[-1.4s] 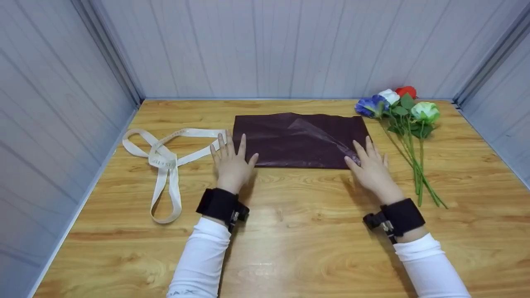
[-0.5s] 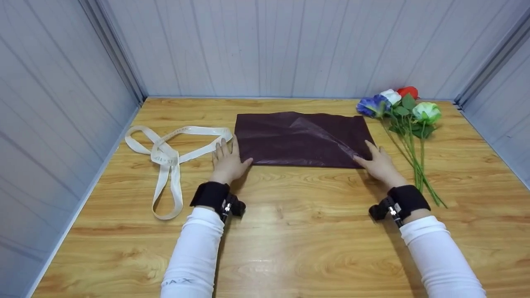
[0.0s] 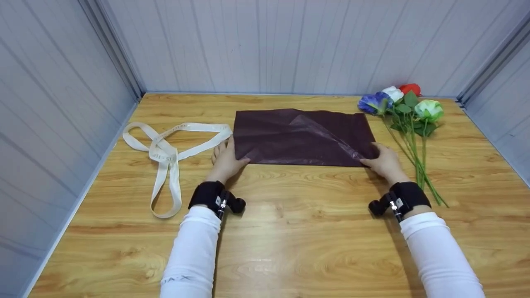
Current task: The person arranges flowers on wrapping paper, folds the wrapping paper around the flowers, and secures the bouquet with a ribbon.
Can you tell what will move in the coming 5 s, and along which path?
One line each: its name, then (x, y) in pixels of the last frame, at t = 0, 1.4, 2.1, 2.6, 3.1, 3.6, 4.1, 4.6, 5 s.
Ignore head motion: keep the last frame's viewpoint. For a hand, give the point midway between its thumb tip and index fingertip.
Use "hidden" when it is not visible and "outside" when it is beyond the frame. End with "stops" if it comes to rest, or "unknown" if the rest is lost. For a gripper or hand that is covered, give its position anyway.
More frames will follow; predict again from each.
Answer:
burgundy wrapping paper: (303, 137) (307, 137) (308, 123) (302, 122) (302, 142) (300, 151) (301, 154) (300, 156) (301, 159)
left hand: (238, 145) (233, 143) (225, 136) (221, 127) (226, 133) (228, 136) (233, 151) (247, 171) (252, 179)
right hand: (364, 149) (373, 146) (375, 140) unknown

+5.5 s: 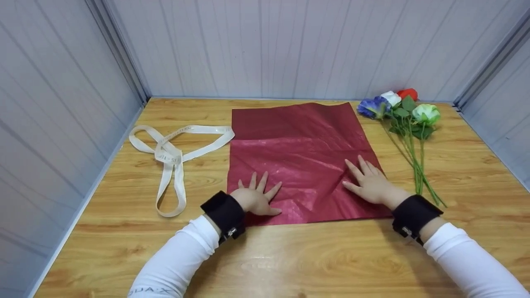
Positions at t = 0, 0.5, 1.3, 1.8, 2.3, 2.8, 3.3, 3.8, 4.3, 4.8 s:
burgundy wrapping paper: (301, 159) (301, 159) (307, 160) (309, 159) (314, 159) (309, 160) stops
left hand: (279, 196) (277, 202) (268, 194) (270, 181) (288, 190) (276, 187) (277, 187) (274, 191) (284, 195) (286, 200)
right hand: (342, 170) (339, 176) (340, 185) (330, 190) (315, 186) (324, 179) (327, 185) (321, 191) (316, 200) (320, 193)

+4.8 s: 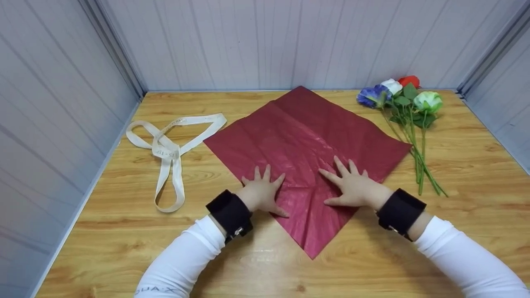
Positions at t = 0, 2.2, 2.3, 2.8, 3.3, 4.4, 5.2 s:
white rose: (408, 132) (409, 131) (409, 131) (411, 119) (397, 77) (307, 119) (302, 126)
right hand: (319, 185) (426, 175) (425, 174) (419, 159) (393, 129) (313, 155) (310, 163)

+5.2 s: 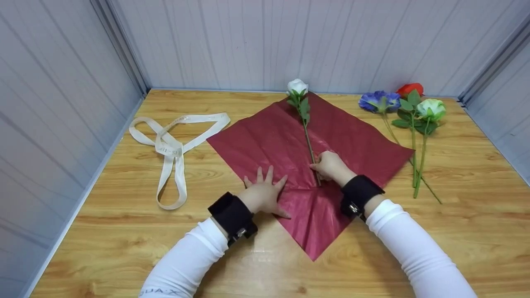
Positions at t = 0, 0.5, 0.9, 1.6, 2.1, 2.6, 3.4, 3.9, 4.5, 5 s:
red rose: (413, 132) (413, 132) (413, 132) (413, 132) (413, 132) (413, 132) (413, 132) (414, 132) (415, 131) (419, 116)
right hand: (313, 165) (312, 167) (315, 169) (349, 145) (387, 146) (405, 149) unknown

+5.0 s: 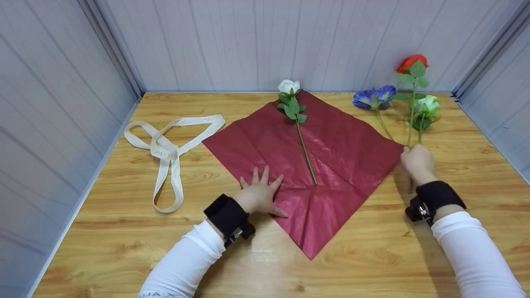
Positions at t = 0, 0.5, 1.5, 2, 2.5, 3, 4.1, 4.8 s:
red rose: (412, 112) (394, 93) (334, 93) (308, 111) (310, 118) (313, 125) stops
right hand: (405, 150) (385, 136) (332, 143) (318, 156) (318, 162) (318, 168) (316, 167) (339, 161)

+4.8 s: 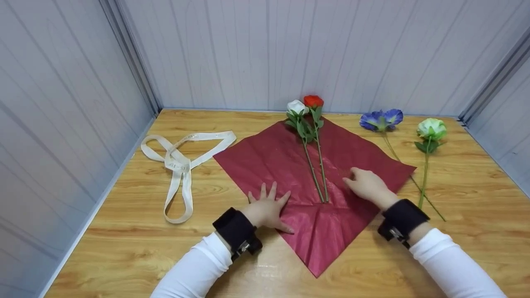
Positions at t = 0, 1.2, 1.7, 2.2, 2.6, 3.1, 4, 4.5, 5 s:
light green rose: (426, 164) (426, 164) (423, 159) (420, 153) (405, 131) (358, 112) (316, 143) (317, 147) (323, 150)
right hand: (346, 179) (407, 193) unknown

